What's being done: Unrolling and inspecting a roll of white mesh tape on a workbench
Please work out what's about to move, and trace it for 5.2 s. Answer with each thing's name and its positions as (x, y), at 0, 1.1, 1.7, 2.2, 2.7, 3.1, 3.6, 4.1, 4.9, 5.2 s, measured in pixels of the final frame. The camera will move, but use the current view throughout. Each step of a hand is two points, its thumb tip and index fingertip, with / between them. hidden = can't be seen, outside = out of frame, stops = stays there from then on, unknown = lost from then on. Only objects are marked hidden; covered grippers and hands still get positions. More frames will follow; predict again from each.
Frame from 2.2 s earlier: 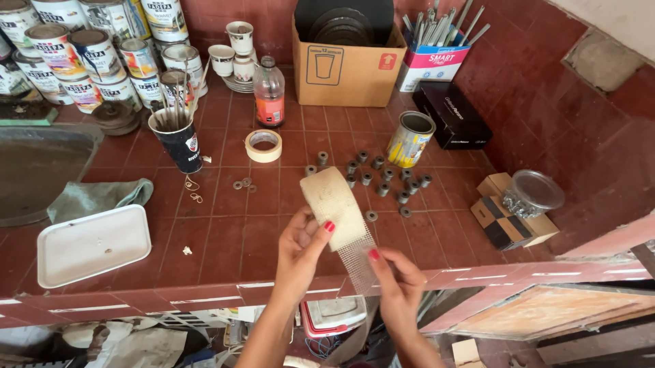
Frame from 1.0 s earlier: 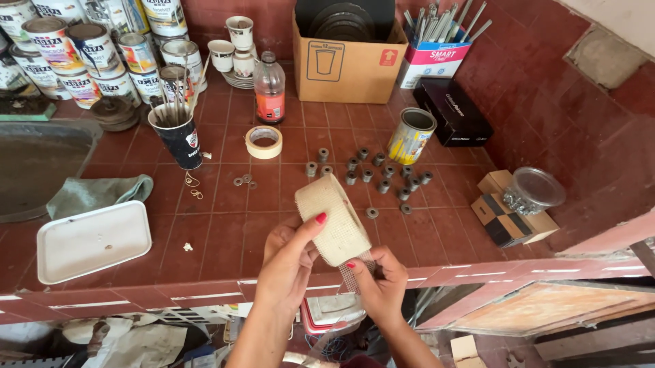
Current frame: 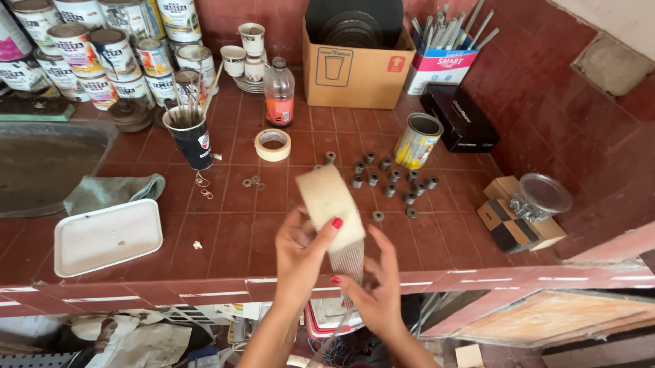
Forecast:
roll of white mesh tape: (331, 208) (336, 225) (347, 214) (354, 215) (340, 193) (336, 207) (338, 240) (333, 245) (339, 216) (317, 202)
left hand: (339, 227)/(327, 210) (313, 203)/(320, 212) (362, 256)/(341, 221) (361, 232)/(360, 221) (343, 198)/(349, 184) (336, 198)/(352, 192) (326, 222)/(350, 224) (310, 215)/(346, 225) (341, 229)/(350, 206) (310, 204)/(332, 187)
right hand: (338, 278)/(371, 231) (355, 265)/(359, 238) (367, 238)/(355, 227) (367, 240)/(363, 234) (362, 274)/(361, 259) (359, 264)/(368, 277) (361, 269)/(367, 276) (356, 280)/(360, 237) (350, 260)/(372, 223) (346, 290)/(346, 285)

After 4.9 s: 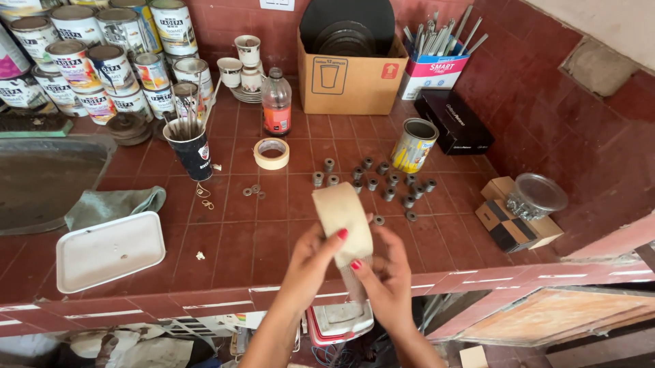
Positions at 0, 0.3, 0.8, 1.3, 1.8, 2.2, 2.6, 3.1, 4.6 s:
roll of white mesh tape: (343, 222) (321, 209) (324, 221) (331, 228) (339, 215) (345, 215) (321, 202) (319, 221) (342, 210)
left hand: (346, 235)/(353, 211) (316, 211)/(336, 193) (310, 213)/(339, 203) (302, 206)/(344, 206) (343, 242)/(348, 210) (355, 238)/(357, 232) (328, 212)/(332, 190) (308, 211)/(332, 207) (339, 223)/(339, 206)
right hand: (355, 264)/(375, 228) (352, 294)/(352, 290) (360, 271)/(365, 283) (357, 263)/(373, 221) (361, 251)/(358, 226) (354, 249)/(359, 237) (351, 267)/(360, 248) (342, 257)/(352, 266) (370, 272)/(376, 268)

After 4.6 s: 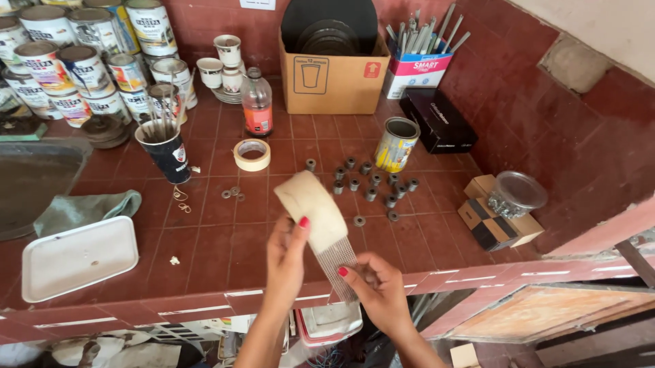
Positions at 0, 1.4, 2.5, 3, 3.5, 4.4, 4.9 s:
roll of white mesh tape: (312, 211) (349, 218) (308, 215) (299, 197) (293, 186) (335, 196) (331, 195)
left hand: (306, 224)/(309, 207) (365, 241)/(355, 230) (298, 192)/(320, 200) (297, 218)/(303, 207) (284, 191)/(297, 183) (342, 214)/(338, 191) (329, 190)/(331, 184)
right hand: (342, 272)/(348, 268) (364, 243)/(364, 235) (321, 253)/(330, 226) (303, 233)/(310, 212) (313, 243)/(327, 233) (350, 219)/(345, 213) (346, 250)/(367, 212)

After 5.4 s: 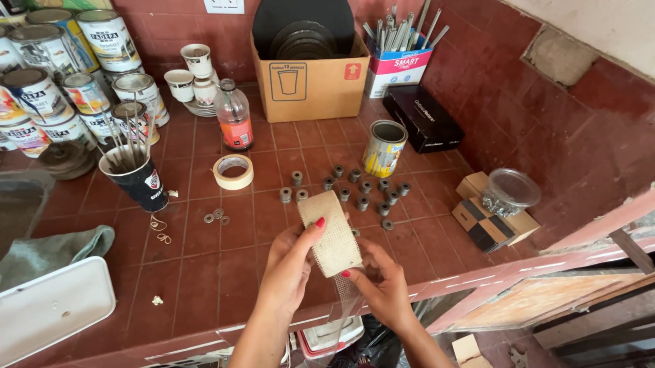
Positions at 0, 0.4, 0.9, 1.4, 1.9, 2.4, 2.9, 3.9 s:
roll of white mesh tape: (330, 233) (327, 232) (341, 226) (329, 219) (327, 228) (332, 229) (340, 223) (331, 225)
left hand: (323, 225)/(331, 223) (314, 215)/(328, 213) (347, 242)/(343, 221) (334, 232)/(327, 210) (321, 226)/(324, 221) (338, 250)/(336, 232) (345, 230)/(350, 220) (332, 216)/(341, 219)
right hand: (346, 271)/(354, 238) (341, 269)/(344, 239) (347, 250)/(348, 238) (344, 260)/(366, 221) (332, 265)/(341, 239) (345, 256)/(338, 248) (348, 255)/(362, 228) (341, 260)/(346, 245)

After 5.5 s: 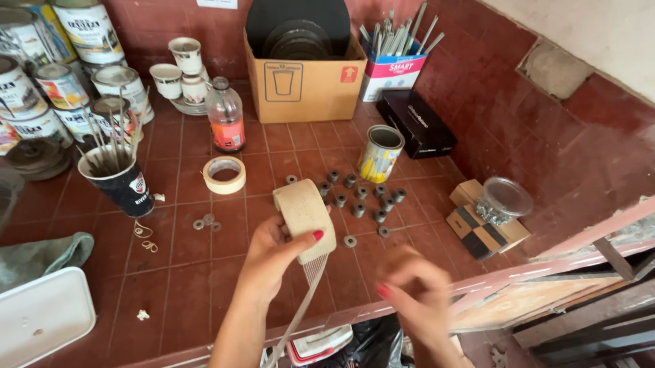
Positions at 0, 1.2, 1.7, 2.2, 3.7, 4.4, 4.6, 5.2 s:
roll of white mesh tape: (305, 219) (320, 237) (323, 239) (314, 247) (312, 252) (317, 236) (313, 231) (306, 219)
left hand: (320, 235)/(315, 209) (328, 252)/(333, 224) (330, 278)/(327, 243) (324, 267)/(322, 256) (307, 238)/(312, 246) (337, 268)/(322, 255) (325, 245)/(319, 245) (310, 223)/(312, 228)
right hand: (379, 288)/(386, 290) (324, 278)/(334, 241) (329, 281)/(327, 254) (321, 289)/(319, 261) (313, 290)/(321, 259) (325, 276)/(324, 247) (323, 281)/(331, 241) (318, 289)/(348, 236)

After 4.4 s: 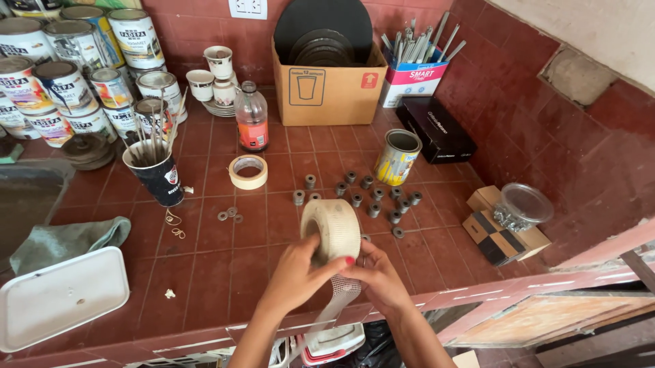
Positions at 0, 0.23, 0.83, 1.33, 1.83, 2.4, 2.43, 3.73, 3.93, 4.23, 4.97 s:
roll of white mesh tape: (332, 232) (328, 226) (322, 214) (331, 236) (344, 225) (340, 217) (338, 216) (342, 244) (348, 248) (348, 236) (348, 235)
left hand: (349, 261)/(335, 250) (338, 239)/(334, 240) (325, 216)/(327, 222) (327, 218)/(331, 237) (329, 228)/(347, 227) (347, 229)/(347, 218) (345, 228)/(345, 217) (362, 273)/(346, 248) (359, 265)/(354, 259) (360, 249)/(361, 235) (351, 229)/(364, 223)
right hand: (338, 271)/(338, 244) (335, 274)/(345, 238) (331, 282)/(362, 234) (335, 273)/(352, 238) (345, 266)/(350, 237) (343, 278)/(371, 227) (343, 280)/(369, 228) (359, 270)/(350, 251) (360, 270)/(351, 251) (361, 276)/(371, 246) (359, 279)/(379, 241)

